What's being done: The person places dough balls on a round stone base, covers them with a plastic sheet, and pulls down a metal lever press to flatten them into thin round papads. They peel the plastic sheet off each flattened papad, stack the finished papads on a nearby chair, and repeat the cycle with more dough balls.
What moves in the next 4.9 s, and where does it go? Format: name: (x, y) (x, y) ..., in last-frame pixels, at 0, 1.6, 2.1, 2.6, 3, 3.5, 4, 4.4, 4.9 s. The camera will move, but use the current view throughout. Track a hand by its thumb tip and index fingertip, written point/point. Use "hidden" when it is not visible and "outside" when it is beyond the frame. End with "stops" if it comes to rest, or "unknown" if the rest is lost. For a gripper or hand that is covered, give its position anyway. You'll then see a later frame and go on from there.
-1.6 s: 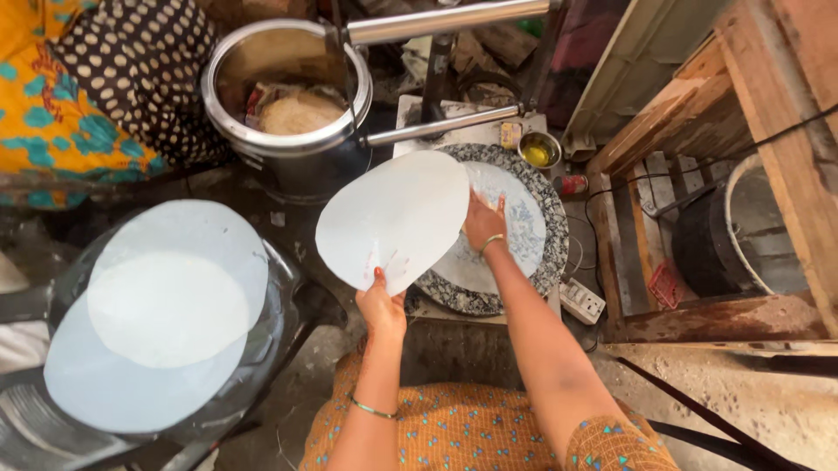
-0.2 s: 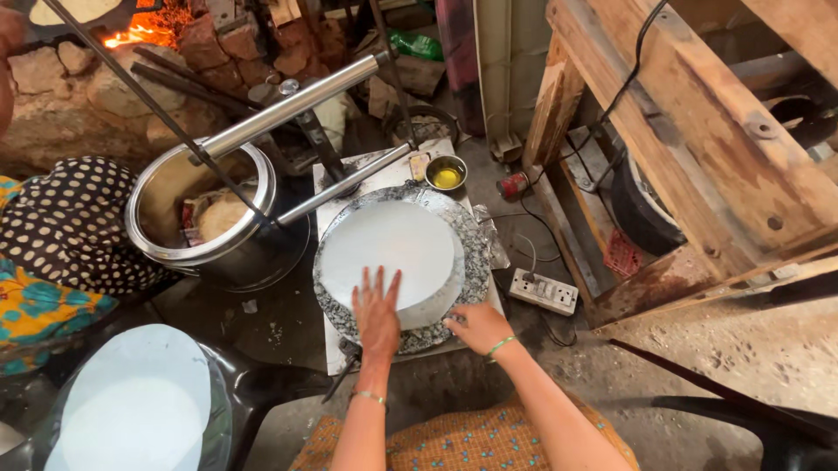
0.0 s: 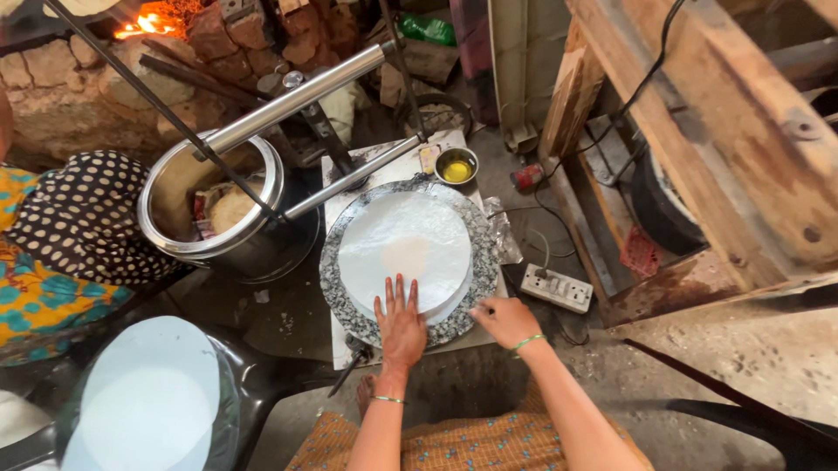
metal roller press lever frame: (293, 101) hidden (322, 142) (392, 239) (404, 243) (401, 248) (410, 243) (411, 242) (400, 243)
dark brown wooden stick: (717, 389) (717, 389) (717, 389) (717, 389) (719, 381) (649, 372) (588, 316) (608, 329) (624, 261)
right hand: (471, 312)/(480, 306) (467, 311)/(461, 315) (484, 298)/(478, 301) (626, 318)/(630, 322) (775, 404)/(785, 401) (665, 403)/(673, 384) (614, 355)/(618, 351) (625, 373)/(636, 357) (643, 355)/(647, 331)

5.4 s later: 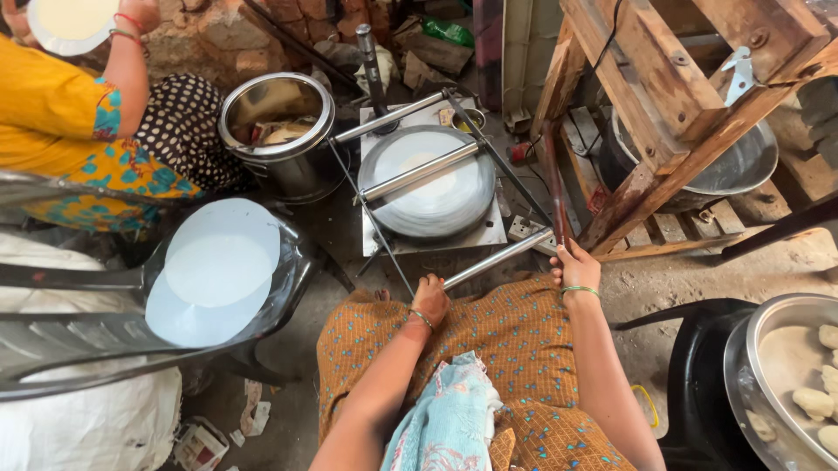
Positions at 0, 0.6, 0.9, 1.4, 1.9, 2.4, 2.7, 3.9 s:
dark brown wooden stick: (557, 196) (603, 239) (601, 258) (585, 273) (563, 265) (560, 260) (569, 271) (650, 298)
right hand: (558, 244)/(561, 233) (607, 277)/(611, 269) (611, 296)/(620, 288) (590, 297)/(598, 286) (574, 277)/(573, 274) (570, 273)/(573, 273) (589, 281)/(593, 281) (697, 294)/(698, 294)

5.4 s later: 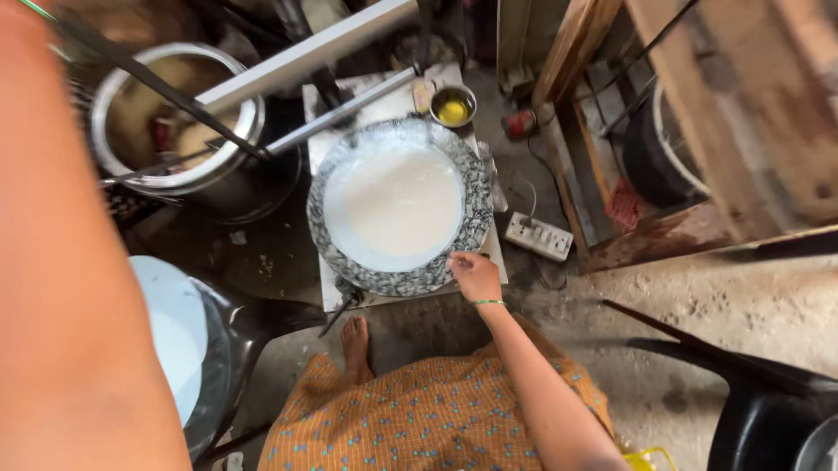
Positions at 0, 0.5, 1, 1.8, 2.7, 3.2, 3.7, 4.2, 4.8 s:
round translucent plastic sheet: (394, 205) (394, 203) (394, 199) (371, 172) (286, 277) (299, 261) (319, 241) (364, 223) (372, 219)
round translucent plastic sheet: (394, 209) (394, 209) (394, 209) (394, 209) (403, 200) (394, 200) (398, 180) (165, 255) (150, 371)
pale piece of dough: (402, 203) (402, 203) (402, 203) (402, 203) (403, 201) (392, 203) (400, 187) (160, 251) (152, 370)
right hand: (448, 258)/(451, 254) (446, 277)/(444, 272) (437, 264)/(431, 255) (446, 243)/(441, 240) (440, 241)/(438, 237) (404, 270)/(406, 233) (428, 162)/(430, 156) (253, 252)/(221, 246) (469, 230)/(491, 209)

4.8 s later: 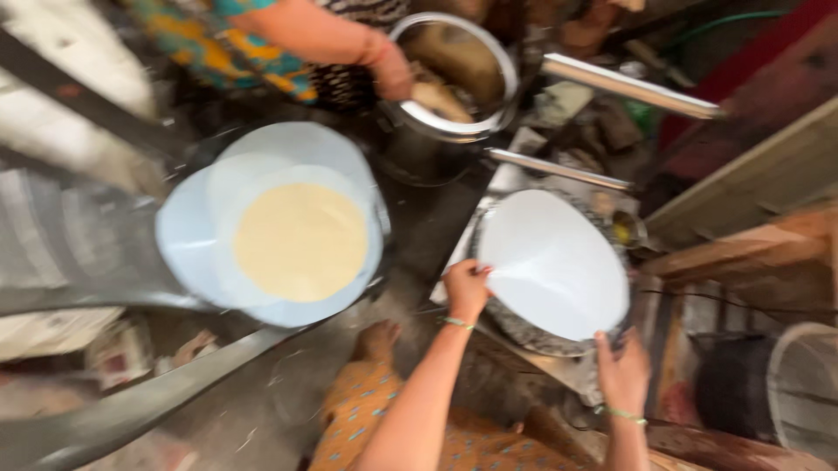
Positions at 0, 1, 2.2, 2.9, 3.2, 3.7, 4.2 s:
left hand: (490, 265)/(489, 270) (505, 293)/(492, 269) (480, 290)/(476, 291) (473, 285)/(470, 282) (479, 282)/(477, 282) (470, 276)/(467, 272) (483, 301)/(476, 297)
right hand: (597, 330)/(620, 327) (576, 328)/(576, 327) (594, 210)/(604, 218) (532, 314)/(529, 294) (529, 240)/(547, 214) (611, 309)/(625, 306) outside

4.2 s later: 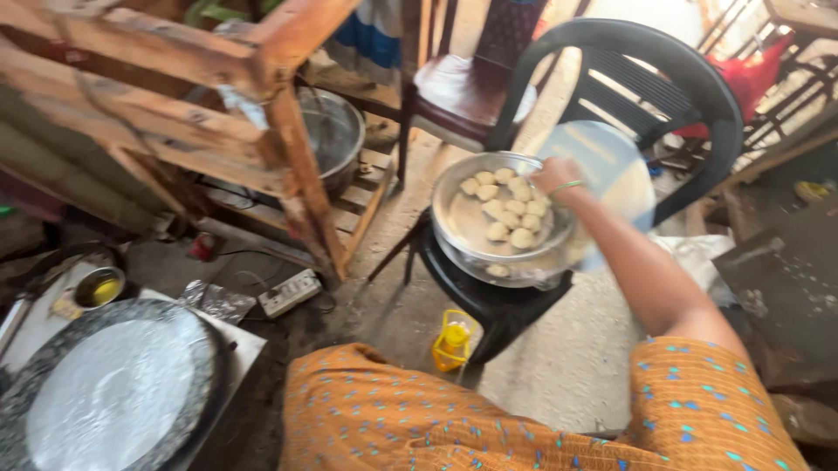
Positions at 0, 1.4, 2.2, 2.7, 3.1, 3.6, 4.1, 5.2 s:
round translucent plastic sheet: (596, 190) (581, 151) (414, 206) (361, 253) (359, 264) (75, 389) outside outside
pale piece of dough: hidden hidden hidden hidden hidden (490, 235) (402, 224) (139, 372)
left hand: (175, 445)/(173, 450) (370, 337)/(370, 328) (453, 316)/(382, 274) (321, 328)/(323, 316) (317, 330)/(318, 334) outside/(84, 470) outside outside
right hand: (529, 182)/(541, 181) (590, 131)/(594, 132) (428, 224)/(430, 224) (402, 330)/(356, 282) (395, 336)/(357, 285) (494, 233)/(487, 229) (410, 220)/(398, 220) (135, 403)/(133, 369)

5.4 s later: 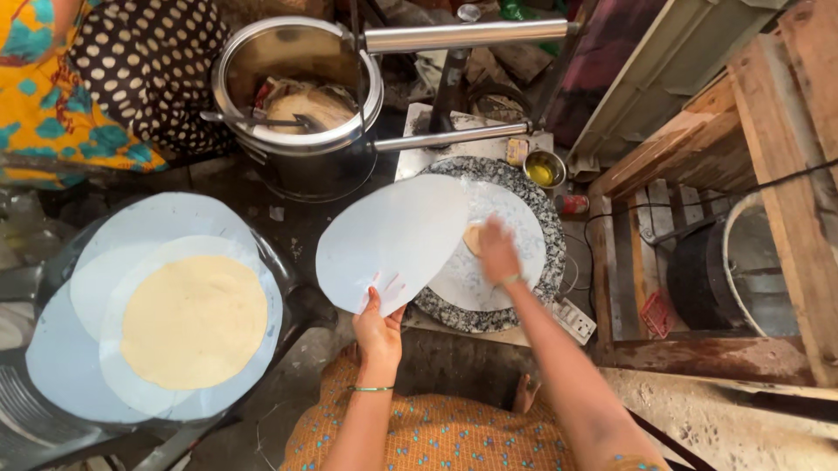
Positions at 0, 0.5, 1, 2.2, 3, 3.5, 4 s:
round translucent plastic sheet: (392, 243) (388, 241) (390, 243) (391, 240) (393, 239) (394, 241) (395, 213)
left hand: (371, 286)/(377, 274) (365, 283)/(371, 270) (369, 281)/(374, 269) (370, 278)/(376, 266) (370, 278)/(376, 266) (371, 276)/(376, 265) (393, 283)/(390, 265)
right hand: (471, 234)/(484, 207) (460, 221)/(466, 196) (477, 255)/(475, 232) (462, 260)/(475, 234) (448, 242)/(461, 216) (455, 261)/(476, 231) (496, 314)/(496, 319)

